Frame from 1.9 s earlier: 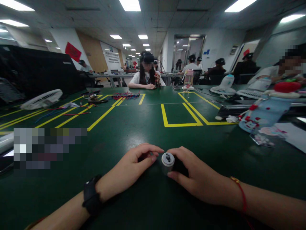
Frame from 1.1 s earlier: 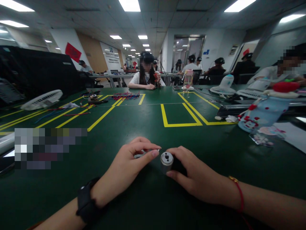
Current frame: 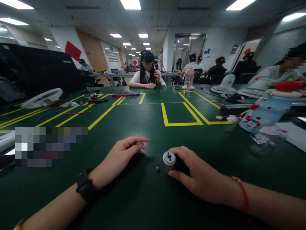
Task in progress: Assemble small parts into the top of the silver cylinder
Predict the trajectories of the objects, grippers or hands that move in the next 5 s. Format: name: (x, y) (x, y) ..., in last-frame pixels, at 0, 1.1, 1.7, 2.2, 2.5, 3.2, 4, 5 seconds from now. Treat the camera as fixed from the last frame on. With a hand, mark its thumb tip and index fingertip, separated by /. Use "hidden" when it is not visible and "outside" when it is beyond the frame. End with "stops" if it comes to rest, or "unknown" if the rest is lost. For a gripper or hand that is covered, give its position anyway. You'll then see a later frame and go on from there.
small metal ring nut: (157, 169) (159, 168) (169, 154) (169, 155) (169, 155) (169, 155) (169, 154) (158, 169)
left hand: (143, 144)/(149, 140) (158, 168)/(160, 165) (166, 154)/(175, 150) (154, 148)/(159, 149) (149, 148)/(154, 148) (151, 148)/(154, 149) (170, 154)/(169, 155) (158, 170)/(162, 169)

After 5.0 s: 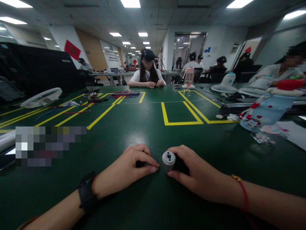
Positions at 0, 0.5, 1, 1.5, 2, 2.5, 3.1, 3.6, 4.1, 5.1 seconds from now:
small metal ring nut: (158, 168) (157, 168) (157, 168) (158, 169) (163, 149) (169, 154) stops
left hand: (158, 169)/(161, 168) (150, 150)/(154, 151) (150, 153)/(155, 153) (157, 171)/(158, 169) (159, 151)/(165, 147) (166, 156)/(176, 150) (165, 156)/(175, 150) (148, 142)/(151, 146) (151, 146)/(154, 149) (168, 153)/(171, 154)

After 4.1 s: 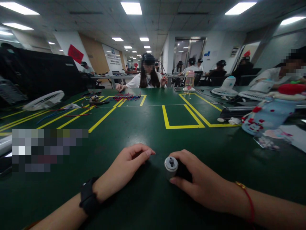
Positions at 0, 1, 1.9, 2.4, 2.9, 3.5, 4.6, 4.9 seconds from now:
small metal ring nut: (171, 161) (172, 160) (159, 173) (158, 174) (158, 174) (160, 174) (172, 162) (172, 161)
left hand: (152, 151)/(155, 154) (170, 158)/(173, 160) (159, 174)/(162, 171) (146, 144)/(147, 153) (151, 162)/(155, 164) (159, 176)/(161, 172) (168, 163)/(179, 161) (161, 156)/(168, 149)

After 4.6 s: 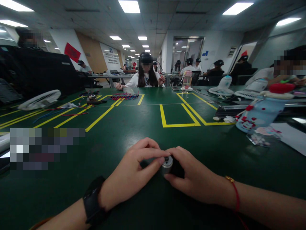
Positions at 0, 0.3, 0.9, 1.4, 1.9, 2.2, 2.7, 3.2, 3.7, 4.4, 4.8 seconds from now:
small metal ring nut: (166, 158) (166, 158) (166, 158) (166, 158) (167, 158) (161, 150) (155, 167) (153, 171) (153, 171) (153, 171) (154, 157)
left hand: (163, 158)/(173, 157) (155, 153)/(163, 146) (147, 146)/(150, 146) (148, 151)/(153, 145) (165, 157)/(169, 157) (160, 152)/(162, 154) (155, 167)/(158, 168) (152, 166)/(157, 165) (147, 153)/(150, 154) (148, 176)/(148, 173) (154, 159)/(156, 160)

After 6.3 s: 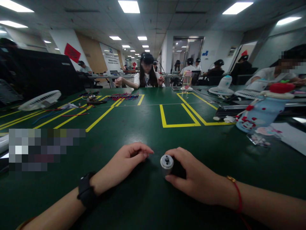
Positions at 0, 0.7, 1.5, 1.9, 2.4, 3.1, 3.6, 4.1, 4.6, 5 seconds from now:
small metal ring nut: (167, 158) (166, 158) (155, 164) (156, 172) (155, 173) (155, 173) (155, 173) (155, 173) (155, 155) (166, 155)
left hand: (148, 153)/(153, 154) (163, 157)/(169, 154) (154, 165)/(158, 165) (155, 174)/(160, 170) (145, 147)/(148, 149) (145, 151)/(149, 151) (150, 168)/(155, 164) (156, 181)/(159, 171) (155, 156)/(158, 155) (163, 156)/(172, 152)

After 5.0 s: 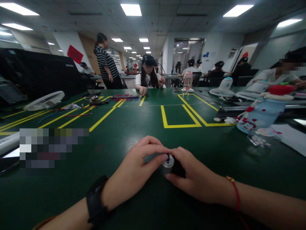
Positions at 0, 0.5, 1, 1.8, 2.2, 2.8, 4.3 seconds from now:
small metal ring nut: (168, 155) (168, 158) (168, 159) (168, 159) (168, 159) (168, 158) (155, 171)
left hand: (165, 155)/(173, 151) (163, 158)/(175, 158) (151, 147)/(158, 146) (149, 148)/(154, 148) (149, 151)/(153, 136) (166, 157)/(170, 154) (144, 154)/(151, 155)

